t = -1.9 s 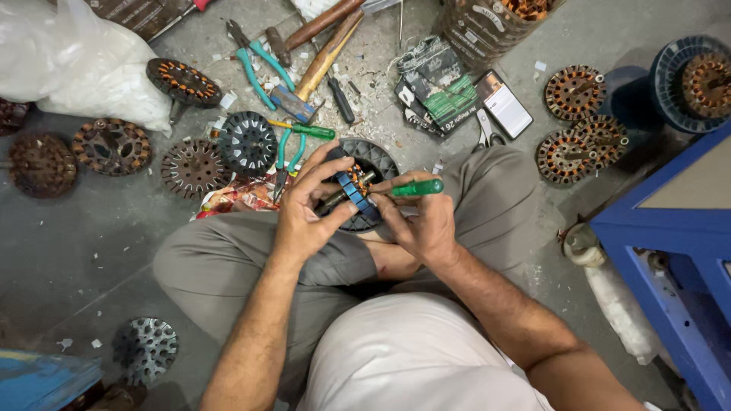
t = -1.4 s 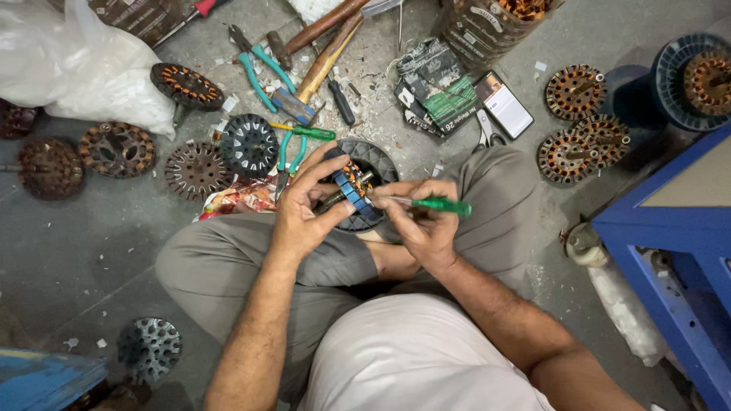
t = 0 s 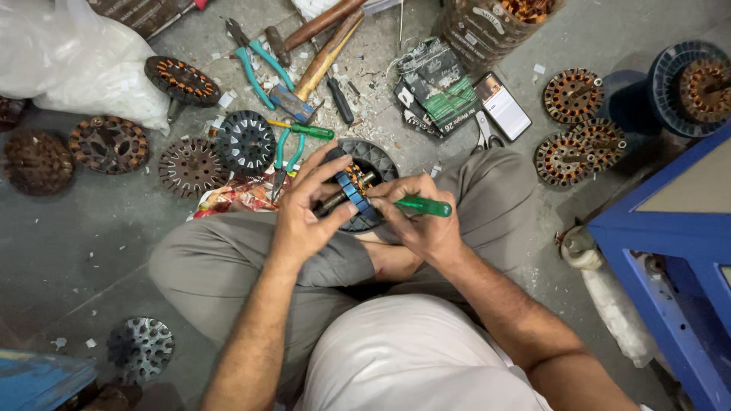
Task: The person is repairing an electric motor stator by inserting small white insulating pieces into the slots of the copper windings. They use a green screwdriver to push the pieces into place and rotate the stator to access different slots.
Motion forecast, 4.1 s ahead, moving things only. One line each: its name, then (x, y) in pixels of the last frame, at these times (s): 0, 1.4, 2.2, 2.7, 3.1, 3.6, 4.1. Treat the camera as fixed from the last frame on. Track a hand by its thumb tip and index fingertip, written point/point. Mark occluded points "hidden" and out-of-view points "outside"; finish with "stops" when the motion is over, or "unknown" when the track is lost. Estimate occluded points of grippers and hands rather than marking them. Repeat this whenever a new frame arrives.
green screwdriver with steel shaft: (411, 203) (401, 166) (446, 134) (400, 159) (405, 146) stops
left hand: (355, 206)/(348, 156) (369, 219)/(350, 196) (373, 220)/(330, 182) (376, 231)/(324, 157) (368, 234)/(329, 164) (338, 219)/(331, 205) (389, 257)/(384, 244)
right hand: (379, 204)/(398, 197) (372, 187)/(390, 158) (414, 153)/(432, 130) (416, 170)/(413, 154) (409, 164)/(402, 158) (408, 164)/(412, 159) (409, 244)/(404, 233)

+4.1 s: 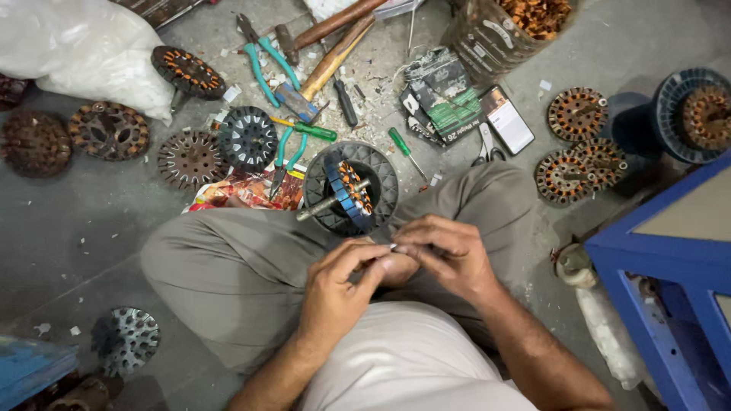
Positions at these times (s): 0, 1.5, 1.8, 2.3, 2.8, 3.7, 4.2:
small white insulating piece: (393, 245) (378, 250) (376, 252) (365, 208) hidden hidden hidden
left hand: (387, 260)/(384, 247) (369, 257)/(368, 244) (366, 258)/(363, 249) (365, 229)/(320, 160) (373, 231)/(333, 159) (340, 206)/(335, 161) (343, 215)/(333, 162)
right hand: (408, 248)/(403, 237) (388, 255)/(386, 238) (388, 255)/(386, 241) (379, 215)/(371, 201) (376, 214)/(364, 197) (369, 210)/(362, 196) (367, 208)/(356, 198)

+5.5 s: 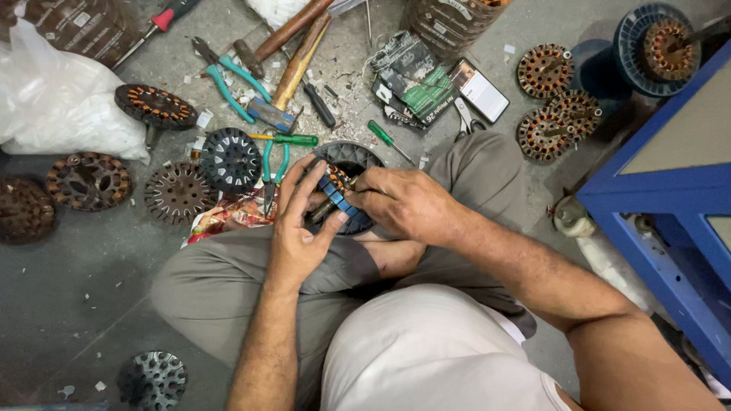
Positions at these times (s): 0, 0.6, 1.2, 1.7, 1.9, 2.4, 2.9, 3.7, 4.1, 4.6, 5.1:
blue-edged stator with copper windings: (339, 193) (338, 192) (335, 192) (338, 195) (337, 192) (341, 193) (342, 191) (353, 185) (355, 184) (348, 191) (349, 194)
green screwdriver with steel shaft: (389, 142) (389, 142) (389, 142) (389, 142) (389, 142) (389, 142) (389, 142) (388, 138) (444, 138) (412, 210) (400, 178)
small white insulating piece: hidden hidden (351, 200) (355, 204) (356, 205) (360, 209) (362, 208) (373, 196) (375, 197) hidden hidden
left hand: (346, 214)/(323, 164) (344, 212)/(323, 162) (341, 213)/(303, 169) (339, 214)/(331, 207) (338, 214)/(330, 207) (343, 213)/(335, 205) (328, 211)/(324, 201) (381, 215)/(323, 149) (355, 211)/(334, 154) (349, 213)/(335, 167) (348, 212)/(336, 170)
right hand: (371, 216)/(354, 197) (367, 204)/(354, 194) (361, 201)/(352, 192) (359, 204)/(353, 198) (357, 203)/(354, 201) (357, 204)/(352, 190) (377, 167)/(377, 158) (396, 146)/(395, 132) (418, 153)/(425, 142) (380, 212)/(389, 199) (371, 197)/(379, 176)

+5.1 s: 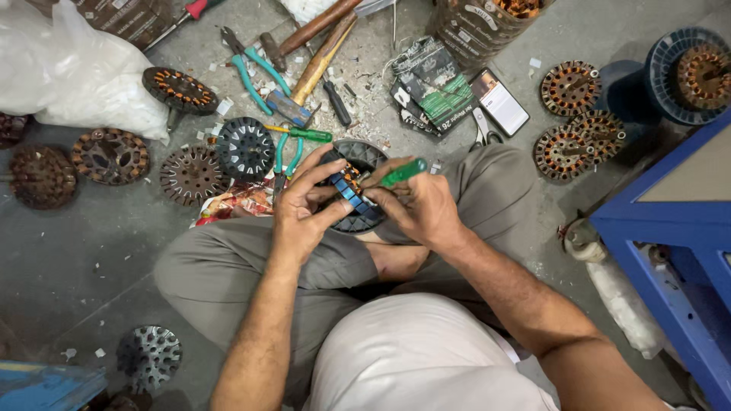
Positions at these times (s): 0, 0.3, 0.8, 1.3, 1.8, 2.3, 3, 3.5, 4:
green screwdriver with steel shaft: (393, 178) (417, 185) (419, 213) (402, 195) (393, 177) (389, 184) (384, 151) (439, 108) (409, 138)
left hand: (349, 207)/(341, 164) (349, 208)/(342, 163) (351, 208)/(342, 164) (352, 208)/(342, 165) (370, 219)/(331, 189) (373, 218)/(345, 195) (372, 216)/(347, 194) (379, 217)/(331, 181) (380, 223)/(322, 160)
right hand: (372, 194)/(382, 174) (381, 197)/(398, 182) (379, 207)/(399, 208) (379, 200)/(386, 199) (371, 186)/(373, 172) (365, 191)/(367, 181) (367, 179)/(375, 151) (435, 136)/(439, 117) (444, 150)/(447, 137)

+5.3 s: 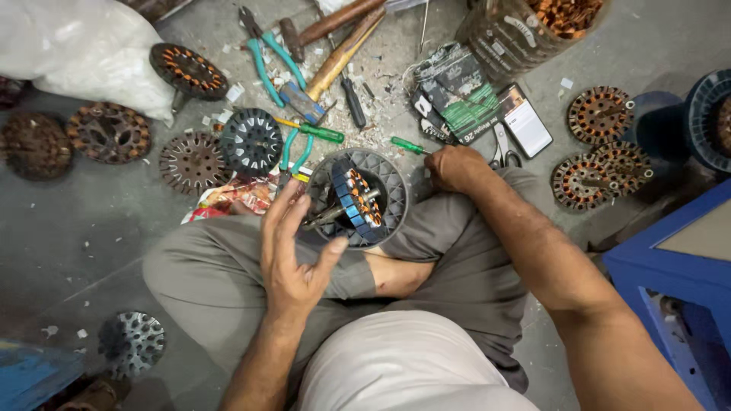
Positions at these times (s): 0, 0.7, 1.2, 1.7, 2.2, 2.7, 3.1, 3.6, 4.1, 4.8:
small white insulating piece: hidden hidden hidden hidden (384, 272) (386, 281) (382, 275) (377, 269) (379, 274) (369, 220)
left hand: (345, 236)/(303, 195) (322, 260)/(306, 239) (329, 260)/(317, 239) (361, 278)/(358, 265) (382, 282)/(390, 275) (377, 291)/(374, 280) (377, 301)/(370, 298) (374, 281)/(373, 264) (374, 281)/(372, 270) (334, 215)/(327, 186)
right hand: (437, 181)/(436, 171) (435, 166)/(432, 159) (432, 165)/(429, 160) (421, 166)/(421, 153) (399, 282)/(393, 276) (396, 285)/(392, 274) (393, 297)/(396, 290) (394, 276)/(387, 260) (394, 277)/(388, 263) (383, 228)/(377, 214)

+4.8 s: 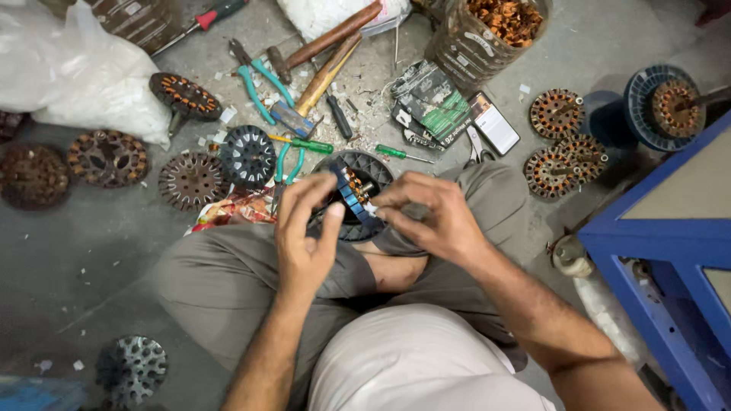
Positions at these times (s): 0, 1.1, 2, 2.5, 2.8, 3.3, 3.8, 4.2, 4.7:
left hand: (339, 205)/(331, 179) (344, 202)/(342, 169) stops
right hand: (385, 215)/(378, 202) (368, 202)/(362, 196) (370, 206)/(361, 193) (375, 210)/(362, 194) (375, 210)/(363, 195) (377, 214)/(364, 198) (375, 216)/(363, 198) (372, 214)/(363, 200) (367, 207)/(359, 196)

